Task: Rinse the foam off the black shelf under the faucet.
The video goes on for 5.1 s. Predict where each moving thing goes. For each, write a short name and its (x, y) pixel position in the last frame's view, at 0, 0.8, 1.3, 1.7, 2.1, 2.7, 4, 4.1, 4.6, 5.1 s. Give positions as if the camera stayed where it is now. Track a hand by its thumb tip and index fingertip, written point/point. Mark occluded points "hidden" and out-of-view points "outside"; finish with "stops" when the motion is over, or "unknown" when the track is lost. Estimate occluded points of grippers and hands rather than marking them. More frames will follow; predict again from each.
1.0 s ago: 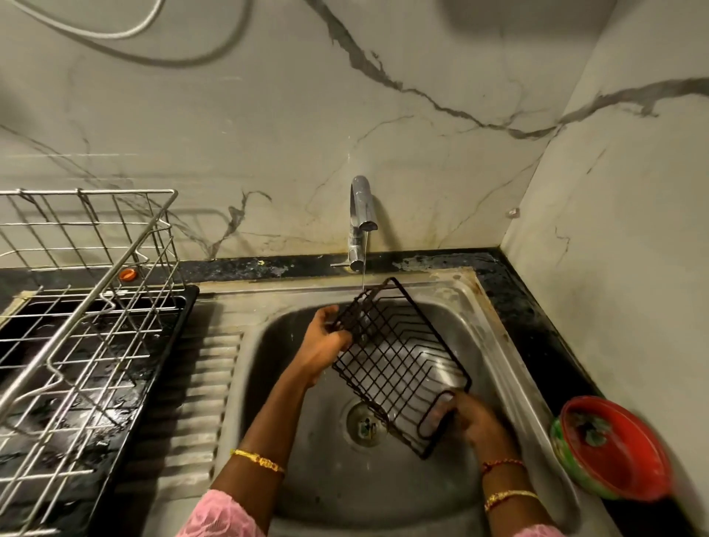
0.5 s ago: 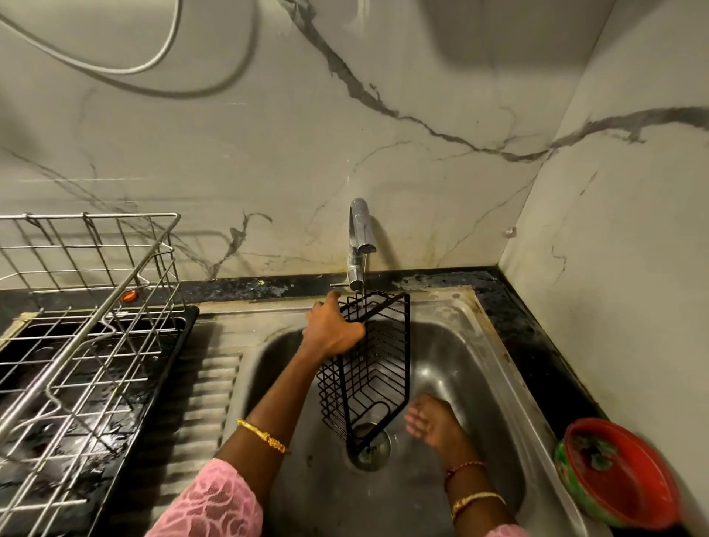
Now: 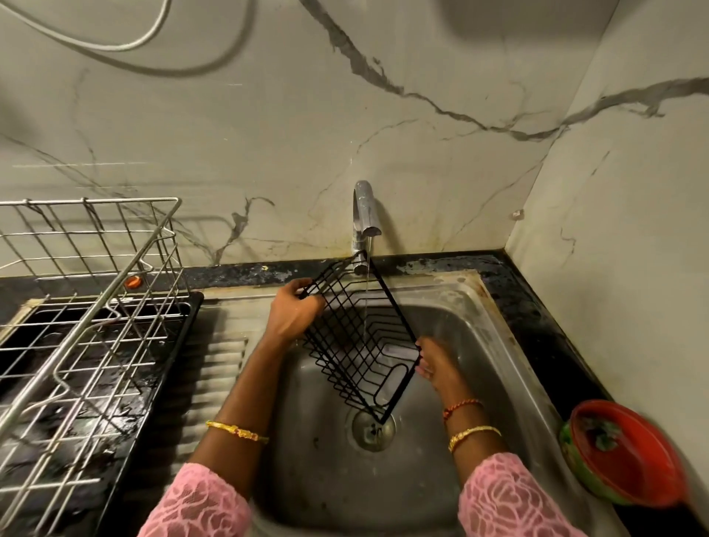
black wire shelf basket: (359, 338) (360, 361) (355, 340) (349, 321) (364, 322) (374, 346) (381, 348) (382, 347) (350, 335) (327, 386)
left hand: (319, 306)/(314, 282) (314, 416)/(316, 417) (338, 386)/(343, 391) (347, 379)/(352, 378) (339, 376)/(347, 372) (301, 361)/(303, 369) (387, 278)/(383, 280) (393, 279)/(385, 283) (377, 293)/(368, 294) (319, 310)/(333, 323)
right hand: (417, 342)/(415, 344) (398, 301)/(379, 269) (353, 306)/(346, 266) (340, 284)/(337, 266) (365, 284)/(369, 256) (423, 350)/(434, 327) (396, 383)/(396, 386) (393, 381)/(393, 385) (382, 362)/(382, 376) (337, 271)/(344, 279)

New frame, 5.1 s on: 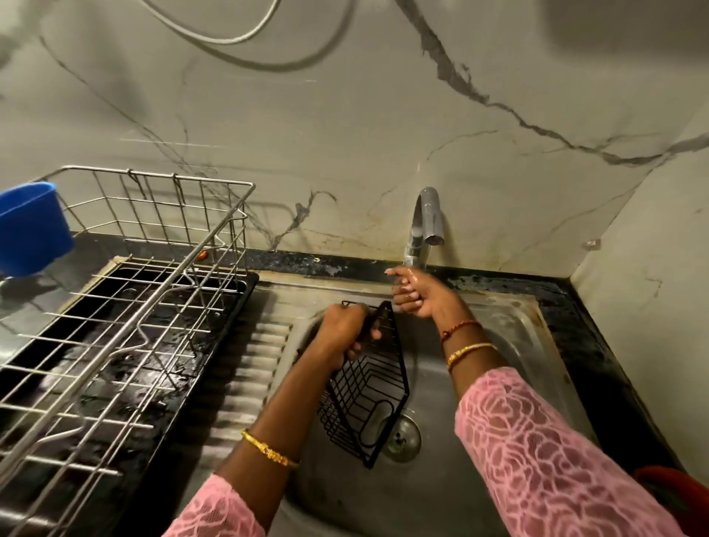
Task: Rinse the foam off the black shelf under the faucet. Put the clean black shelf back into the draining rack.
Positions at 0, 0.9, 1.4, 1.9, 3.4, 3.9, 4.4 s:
black wire shelf basket: (363, 385) (367, 391) (371, 376) (400, 421) (144, 315) outside (14, 362)
left hand: (366, 309)/(378, 325) (394, 337)/(396, 345) (419, 362)/(415, 371) (441, 482)/(442, 466) outside outside outside
right hand: (388, 274)/(395, 283) (410, 258)/(412, 265) (419, 328)/(419, 348) (433, 397)/(428, 414) (202, 248)/(228, 251) outside/(7, 251) (71, 354)/(42, 362)

